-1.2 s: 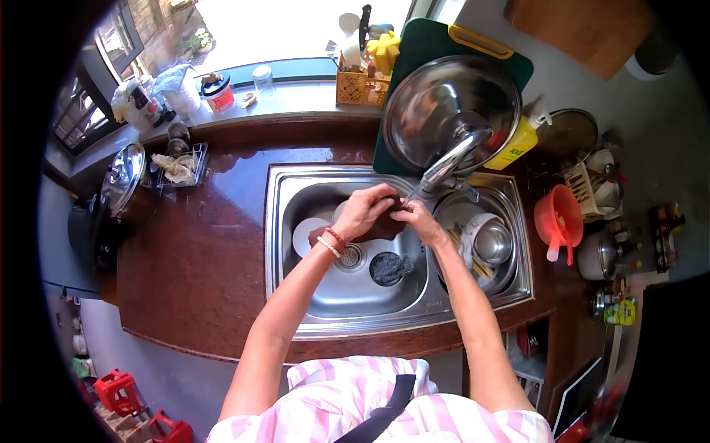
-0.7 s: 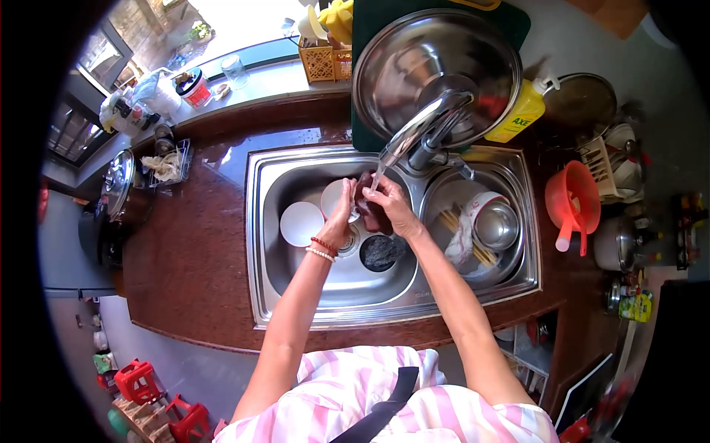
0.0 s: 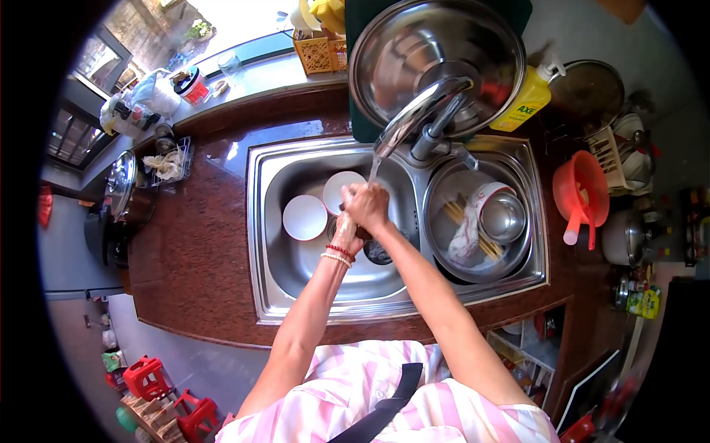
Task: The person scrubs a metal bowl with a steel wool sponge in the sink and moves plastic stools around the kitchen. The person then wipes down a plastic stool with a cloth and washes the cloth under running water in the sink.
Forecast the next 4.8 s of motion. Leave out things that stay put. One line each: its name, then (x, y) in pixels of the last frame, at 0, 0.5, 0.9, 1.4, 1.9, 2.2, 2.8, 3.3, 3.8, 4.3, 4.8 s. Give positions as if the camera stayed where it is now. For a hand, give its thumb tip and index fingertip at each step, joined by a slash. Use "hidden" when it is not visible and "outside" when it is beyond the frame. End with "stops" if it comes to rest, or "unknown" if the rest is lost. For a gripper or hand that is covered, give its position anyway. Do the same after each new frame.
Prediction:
dark brown cloth: (362, 225) (356, 209) (360, 219) (349, 196) (377, 185) (366, 192) (357, 198) (358, 181) (357, 179) (360, 217) (360, 227)
left hand: (363, 201)/(370, 199) (333, 191)/(364, 187) (362, 212)/(367, 205) (350, 196)/(347, 180) (380, 186)/(380, 170) (362, 181)/(361, 168) (349, 189)/(348, 181) (356, 170)/(358, 163) (331, 186)/(356, 208) (339, 193)/(371, 202) (361, 225)/(379, 219)
right hand: (344, 190)/(353, 198) (339, 217)/(347, 215) (337, 215)/(345, 222) (355, 200)/(359, 206) (374, 189)/(375, 188) (377, 186)/(377, 186) (370, 189)/(372, 189) (366, 201)/(380, 167) (364, 189)/(370, 186) (365, 212)/(367, 207) (462, 169)/(476, 160)

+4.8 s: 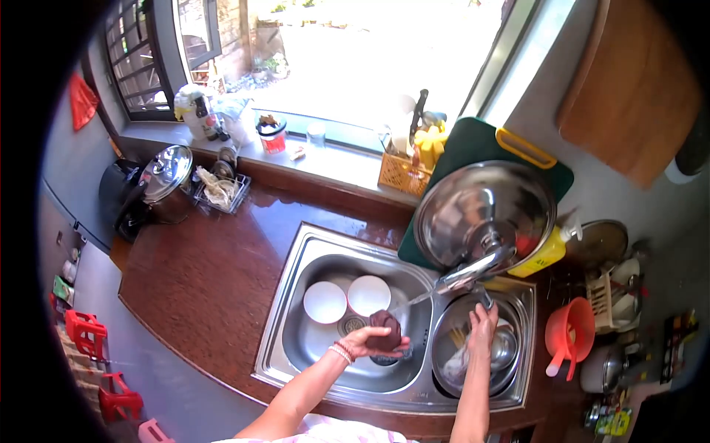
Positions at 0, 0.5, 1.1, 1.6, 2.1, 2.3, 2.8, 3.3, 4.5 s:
dark brown cloth: (384, 331) (356, 361) (349, 356) (343, 352) (329, 366) (334, 364) hidden hidden (335, 345)
left hand: (387, 331)/(401, 329) (364, 369)/(368, 365) (339, 344)/(337, 342) (340, 356)/(339, 345) (335, 384)/(326, 378) (341, 384)/(324, 372) (343, 339)/(341, 335) (345, 337)/(340, 334) (329, 354)/(333, 328)
right hand: (480, 306)/(492, 300) (367, 363)/(347, 347) (338, 345)/(344, 338) (336, 367)/(340, 349) (336, 362)/(321, 352) (340, 354)/(345, 356) (344, 334)/(347, 330) (353, 339)/(354, 335) (337, 361)/(340, 349)

